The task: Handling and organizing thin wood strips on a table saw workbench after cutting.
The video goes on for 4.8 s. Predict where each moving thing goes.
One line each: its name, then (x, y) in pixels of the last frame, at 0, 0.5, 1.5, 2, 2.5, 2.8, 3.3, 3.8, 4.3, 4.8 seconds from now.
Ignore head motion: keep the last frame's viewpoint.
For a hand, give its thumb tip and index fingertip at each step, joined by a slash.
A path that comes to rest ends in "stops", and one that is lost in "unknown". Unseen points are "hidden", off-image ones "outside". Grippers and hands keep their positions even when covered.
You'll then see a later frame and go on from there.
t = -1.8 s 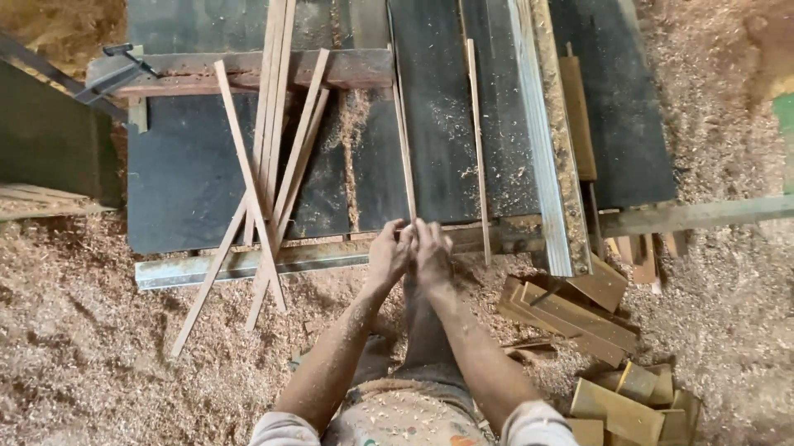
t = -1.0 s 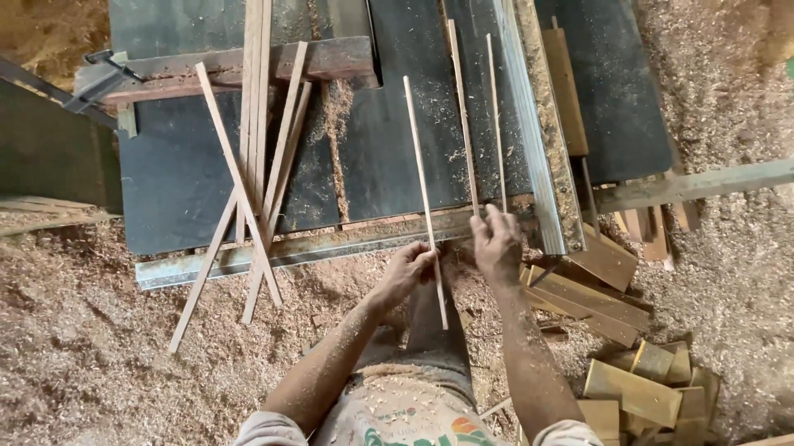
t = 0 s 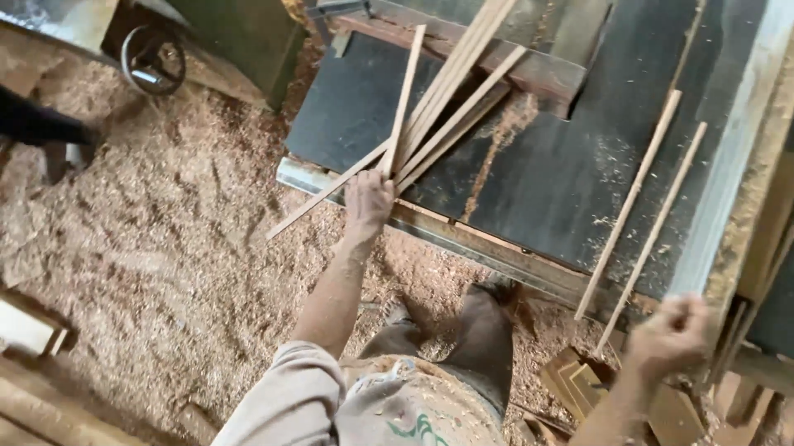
thin wood strip: (399, 118) (424, 162) (482, 217) (546, 241) (553, 229) (553, 228) (549, 225) (545, 225) (552, 226) (553, 225)
pale wood strip: (350, 173) (350, 173) (350, 173) (350, 173) (350, 173) (350, 173) (350, 173) (350, 173) (343, 174) (356, 148)
left hand: (382, 180)/(379, 182) (429, 240)/(432, 238) (482, 233)/(493, 223) (535, 271)/(538, 259) (550, 263)/(545, 252) (548, 260)/(546, 251) (537, 254)/(542, 251) (533, 254)/(535, 246) (357, 164)/(342, 152) (351, 170)/(341, 159)
right hand: (665, 295)/(677, 285) (443, 271)/(438, 259) (481, 337)/(475, 323) (499, 342)/(506, 330) (507, 332)/(528, 316) (512, 330)/(522, 318) (504, 332)/(515, 319) (501, 331)/(515, 320) (511, 330)/(530, 313) (518, 326)/(518, 312)

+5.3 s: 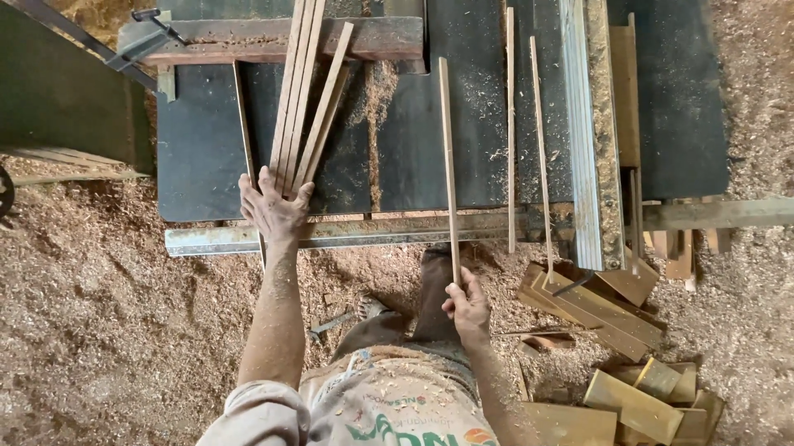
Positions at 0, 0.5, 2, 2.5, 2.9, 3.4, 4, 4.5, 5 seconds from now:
thin wood strip: (450, 177) (451, 177) (435, 176) (437, 182) (441, 171) (440, 161) (432, 145) (429, 124) (425, 97)
left hand: (314, 183)/(261, 166) (341, 195)/(292, 176) (439, 175)/(433, 157) (337, 194)/(333, 187) (426, 203)/(416, 186) (449, 175)/(438, 154) (439, 161)/(435, 149) (435, 140)/(433, 131) (434, 123)/(429, 114)
right hand: (453, 285)/(456, 268) (456, 280)/(455, 269) (445, 274)/(443, 266) (449, 275)/(445, 270) (446, 276)/(454, 263) (443, 268)/(449, 249) (435, 255)/(440, 237) (431, 236)/(435, 218) (427, 204)/(432, 186)

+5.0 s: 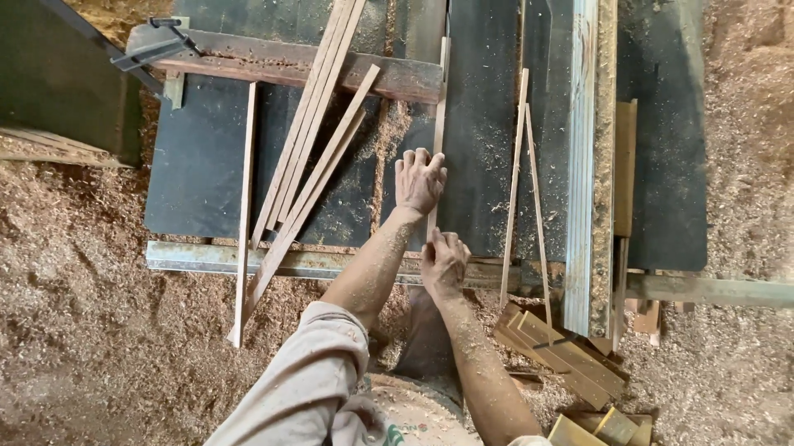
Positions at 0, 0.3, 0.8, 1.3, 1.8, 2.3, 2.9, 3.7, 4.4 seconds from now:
thin wood strip: (438, 144) (439, 115) (442, 62) (436, 185) (682, 216) (443, 229) (440, 202) (438, 151) (442, 87)
left hand: (444, 170)/(440, 161) (425, 198)/(418, 182) (417, 241)/(404, 215) (417, 239)/(427, 217) (527, 284)/(525, 272) (451, 249)/(439, 224) (442, 223)/(434, 202) (441, 177)/(434, 157) (437, 168)/(433, 159)
right hand: (426, 247)/(433, 230) (427, 217)/(435, 200) (435, 157)/(437, 158) (424, 295)/(430, 278) (510, 342)/(514, 334) (434, 342)/(445, 315) (432, 310)/(435, 285) (429, 266)/(433, 242) (432, 197)/(437, 176)

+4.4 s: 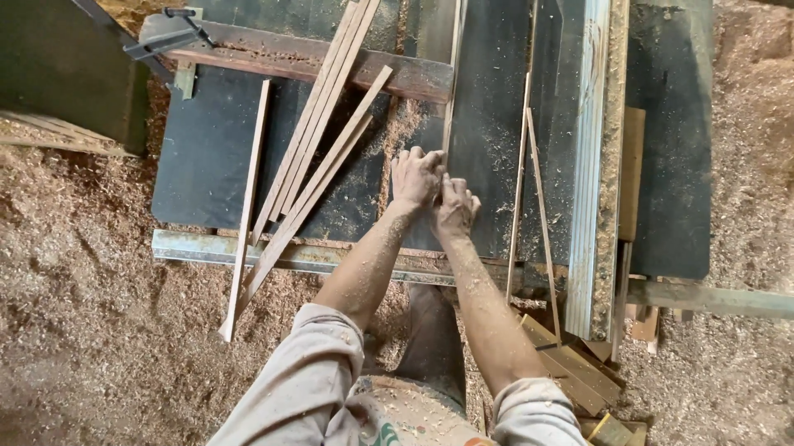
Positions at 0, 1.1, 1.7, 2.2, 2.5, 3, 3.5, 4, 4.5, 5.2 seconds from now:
thin wood strip: (452, 87) (510, 201) (539, 178) hidden hidden hidden hidden hidden hidden hidden
pale wood strip: (247, 208) (247, 208) (247, 208) (247, 208) (247, 208) (247, 208) (247, 208) (247, 208) (247, 208) (251, 191)
narrow wood strip: (633, 229) (633, 229) (633, 229) (636, 236) (700, 265) (564, 235) (567, 223) (609, 215) (675, 208) (649, 221)
slender wood strip: (543, 224) (543, 224) (573, 176) hidden hidden hidden hidden hidden hidden hidden
narrow pale wood strip: (519, 188) (519, 188) (530, 181) (557, 188) (565, 185) (552, 224) (547, 221) (543, 191) (559, 190) (553, 203)
left hand: (443, 168)/(440, 159) (502, 278)/(495, 261) (537, 272)/(531, 238) (547, 259)/(545, 225) (560, 280)/(556, 252) (552, 310)/(553, 302) (539, 285)/(536, 280) (539, 233)/(532, 218) (556, 234)/(556, 212) (244, 275)/(221, 270)
right hand: (438, 196)/(443, 175) (537, 285)/(548, 281) (545, 262)/(557, 261) (626, 311)/(629, 309) (652, 350)/(647, 342) (546, 340)/(544, 333) (554, 338)/(553, 332) (594, 339)/(606, 337) (656, 299)/(666, 290) (361, 339)/(358, 328)

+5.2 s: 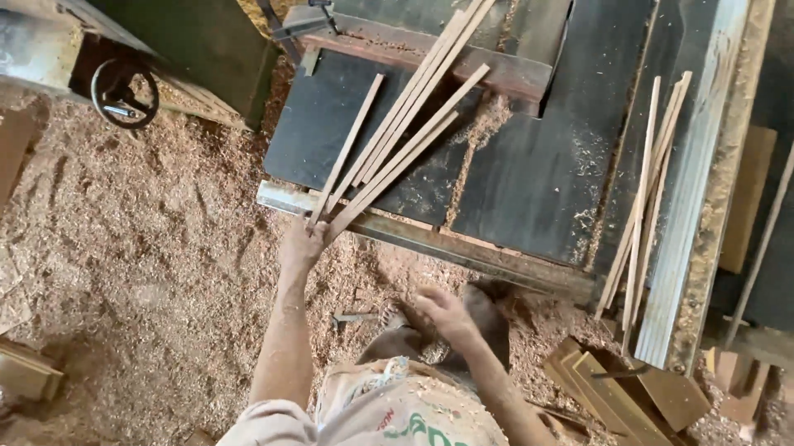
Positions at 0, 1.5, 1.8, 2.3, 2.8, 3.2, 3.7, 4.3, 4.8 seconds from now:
pale wood strip: (345, 154) (339, 170) (339, 170) (339, 170) (339, 170) (339, 170) (339, 170) (340, 172) (354, 171)
flat wood strip: (387, 180) (464, 255) (476, 255) (511, 249) (518, 233) (519, 228) (520, 229) (527, 229) (529, 213)
left hand: (326, 221)/(308, 215) (474, 280)/(470, 266) (481, 283)/(482, 275) (506, 275)/(508, 267) (516, 271)/(518, 267) (513, 270)/(515, 262) (510, 285)/(510, 269) (359, 178)/(337, 164) (509, 213)/(497, 185)
right hand: (418, 295)/(417, 287) (456, 336)/(456, 319) (460, 355)/(461, 334) (470, 354)/(483, 336) (485, 344)/(501, 325) (488, 341)/(495, 329) (493, 339)/(498, 323) (503, 324)/(499, 313) (491, 315)/(512, 300)

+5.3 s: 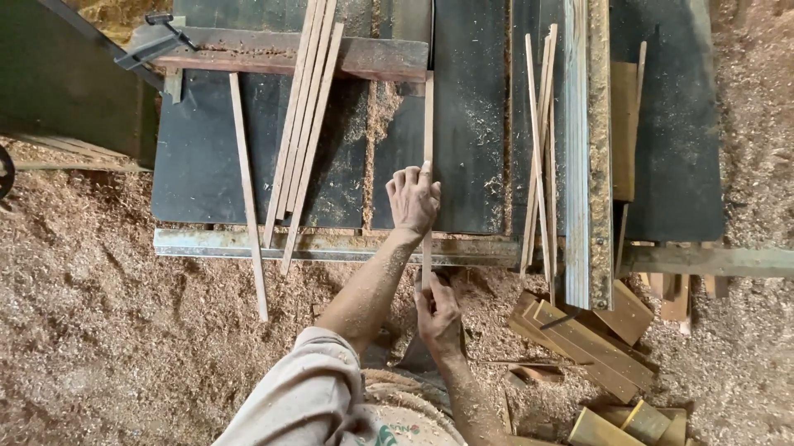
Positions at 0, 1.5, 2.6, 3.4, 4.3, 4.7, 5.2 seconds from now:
pale wood strip: (249, 196) (249, 196) (249, 179) (251, 199) stops
flat wood strip: (428, 181) (424, 109) (423, 41) (513, 317) (426, 183) (422, 166) (424, 138)
left hand: (437, 185)/(428, 163) (433, 135)/(427, 123) (253, 181)/(237, 173) (461, 274)/(474, 254) (436, 212)/(426, 189) (428, 197)/(423, 176) (424, 171)/(423, 149)
right hand: (417, 294)/(429, 275) (415, 220)/(423, 200) (420, 136)/(424, 136) (531, 356)/(513, 339) (421, 298)/(425, 273) (417, 278)/(418, 253) (420, 252)/(424, 233)

